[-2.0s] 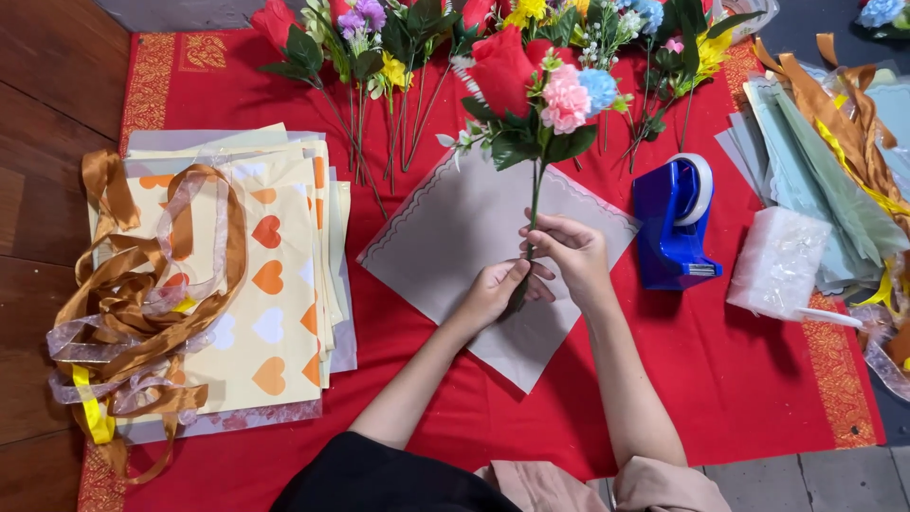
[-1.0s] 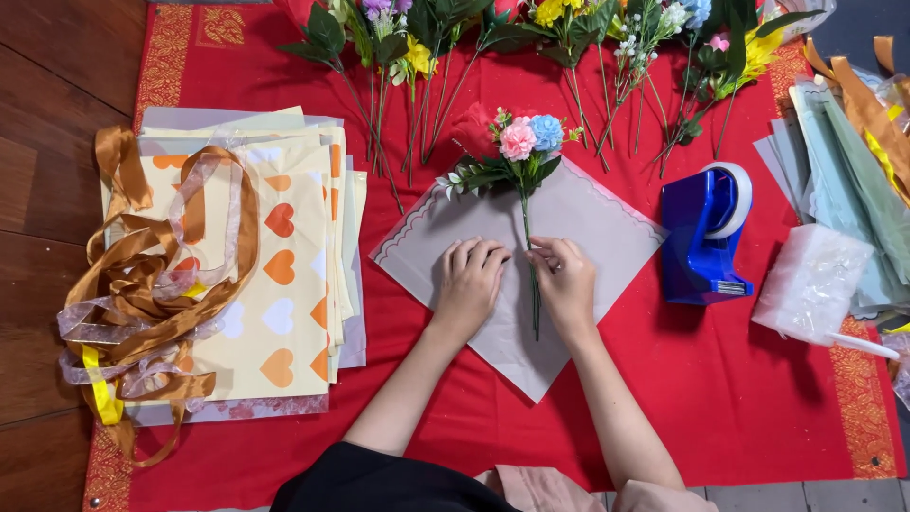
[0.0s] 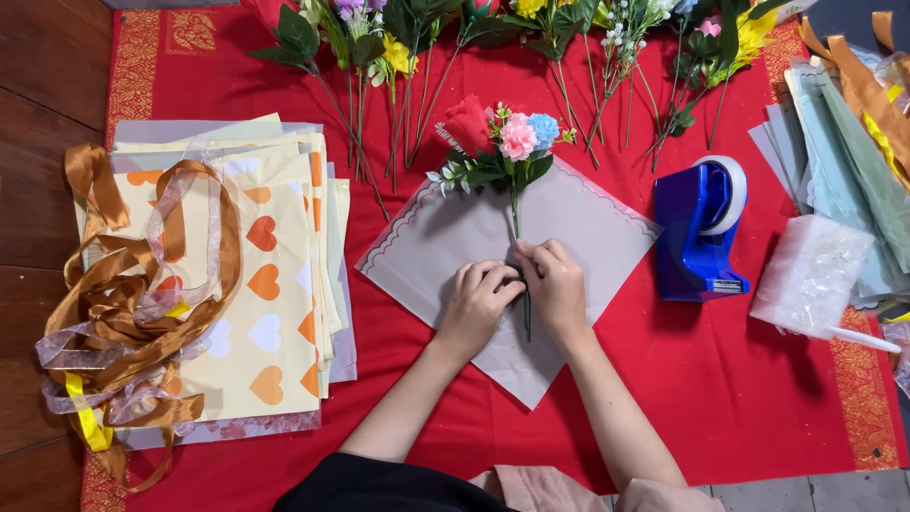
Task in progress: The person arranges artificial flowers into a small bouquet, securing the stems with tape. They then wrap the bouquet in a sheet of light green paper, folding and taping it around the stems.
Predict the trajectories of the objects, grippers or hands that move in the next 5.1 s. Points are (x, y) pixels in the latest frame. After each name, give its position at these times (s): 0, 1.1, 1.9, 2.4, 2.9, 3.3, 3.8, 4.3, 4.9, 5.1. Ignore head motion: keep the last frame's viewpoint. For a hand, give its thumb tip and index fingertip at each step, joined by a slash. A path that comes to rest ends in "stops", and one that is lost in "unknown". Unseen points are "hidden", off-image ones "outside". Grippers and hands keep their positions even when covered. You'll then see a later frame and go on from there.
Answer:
strip of clear tape: hidden hidden hidden hidden hidden hidden (722, 294) (724, 296) (691, 295) (598, 270)
right hand: (517, 256)/(518, 251) (519, 251)/(519, 247) (680, 237)/(683, 213) (733, 247)/(719, 259) (726, 255)/(728, 258) (744, 260)/(743, 262) (719, 301)/(715, 304) (724, 303)/(716, 309) (703, 297)/(688, 295) (607, 273)/(596, 260)

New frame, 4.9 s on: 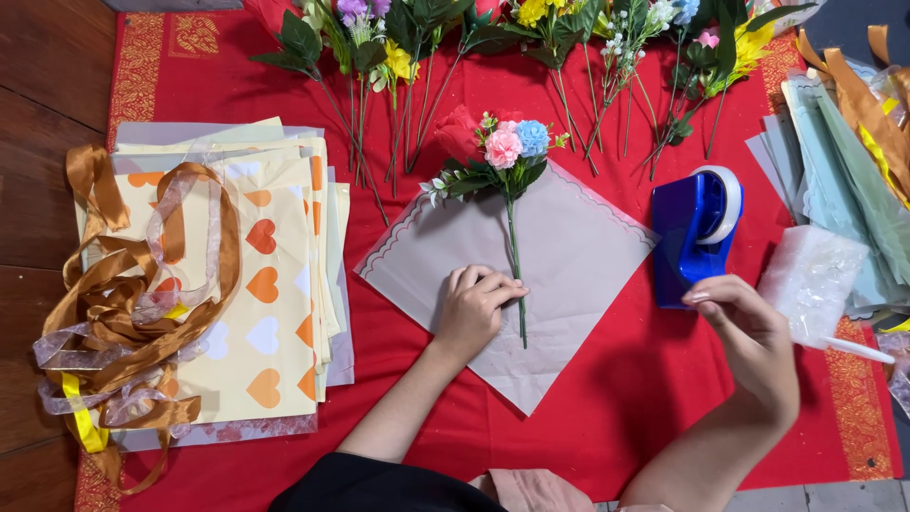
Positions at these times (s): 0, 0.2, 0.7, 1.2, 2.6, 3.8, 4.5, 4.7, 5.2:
strip of clear tape: (692, 302) (601, 275) (524, 246) (527, 248) (525, 249) (522, 255) stops
right hand: (704, 303)/(689, 301) (610, 278)/(599, 265) (534, 245)/(529, 237) (536, 251)/(538, 223) (538, 248)/(535, 246) (527, 257)/(522, 231) (522, 262)/(528, 224) stops

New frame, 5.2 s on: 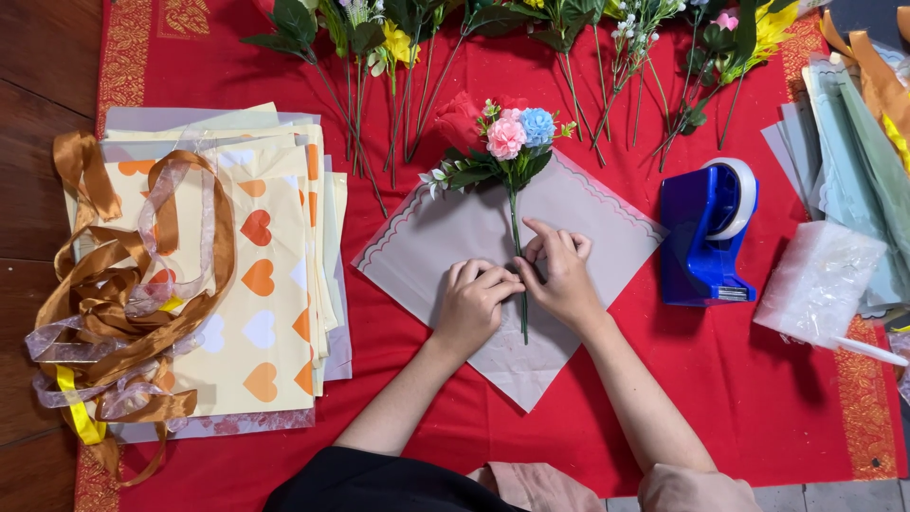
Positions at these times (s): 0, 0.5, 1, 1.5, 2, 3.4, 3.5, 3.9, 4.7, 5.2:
right hand: (518, 261)/(526, 219) (537, 249)/(536, 213) (527, 260)/(530, 213) (526, 262)/(529, 214) (537, 251)/(541, 209) (549, 249)/(517, 264) (548, 249)/(514, 263) (548, 250)/(513, 266) (543, 255)/(512, 266) (542, 256)/(514, 267)

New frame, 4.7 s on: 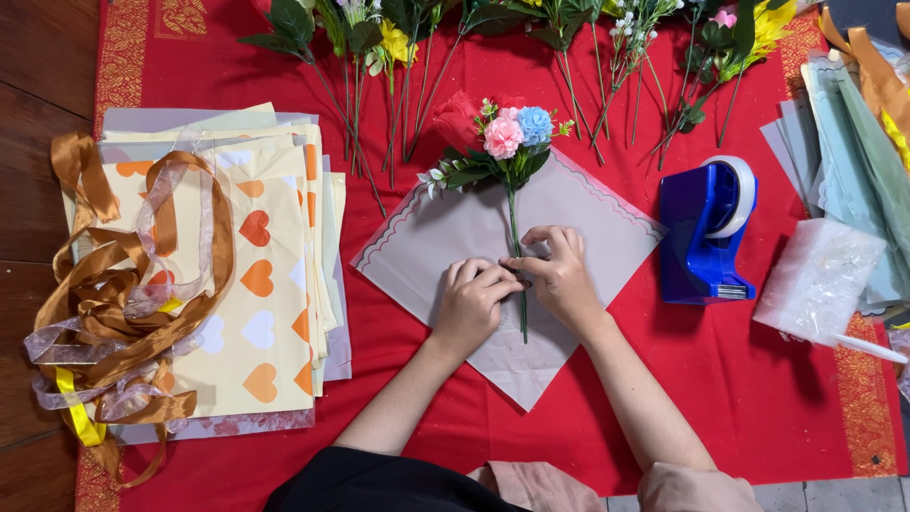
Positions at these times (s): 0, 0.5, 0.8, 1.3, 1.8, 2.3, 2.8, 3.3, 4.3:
right hand: (542, 254)/(511, 266) (541, 255)/(513, 267) (542, 255)/(513, 267) (542, 258)/(513, 268) (561, 254)/(528, 221) (527, 261)/(519, 219) (527, 266)/(520, 214) (547, 249)/(513, 264) (533, 254)/(505, 256)

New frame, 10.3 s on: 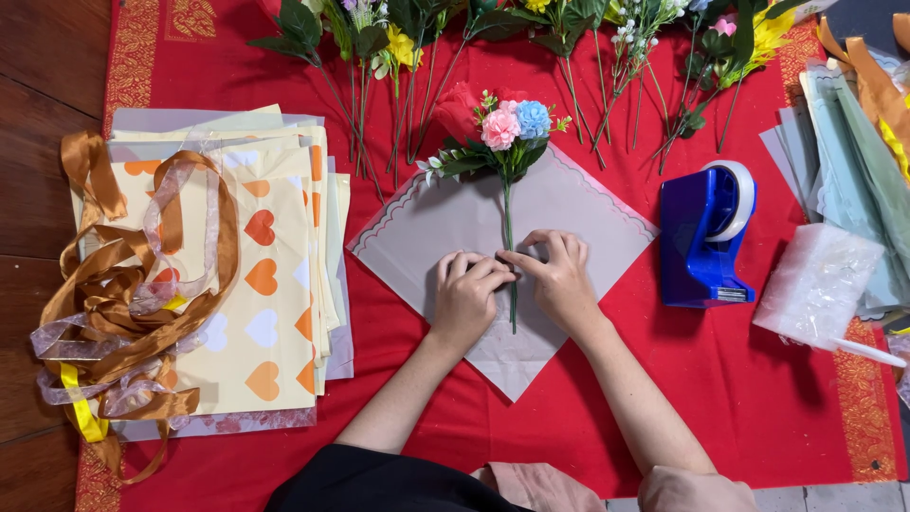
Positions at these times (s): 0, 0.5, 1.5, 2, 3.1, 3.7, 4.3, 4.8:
left hand: (488, 279)/(511, 282) (488, 278)/(513, 282) (489, 278)/(512, 282) (487, 278)/(512, 282) (487, 279)/(512, 282) (488, 279)/(513, 282) (505, 300)/(512, 286) (511, 308)/(509, 286)
right hand: (538, 256)/(503, 256) (552, 252)/(522, 256) (541, 252)/(519, 263) (536, 252)/(520, 265) (547, 252)/(522, 268) (552, 257)/(519, 255) (535, 316)/(537, 279) (534, 363)/(529, 332)

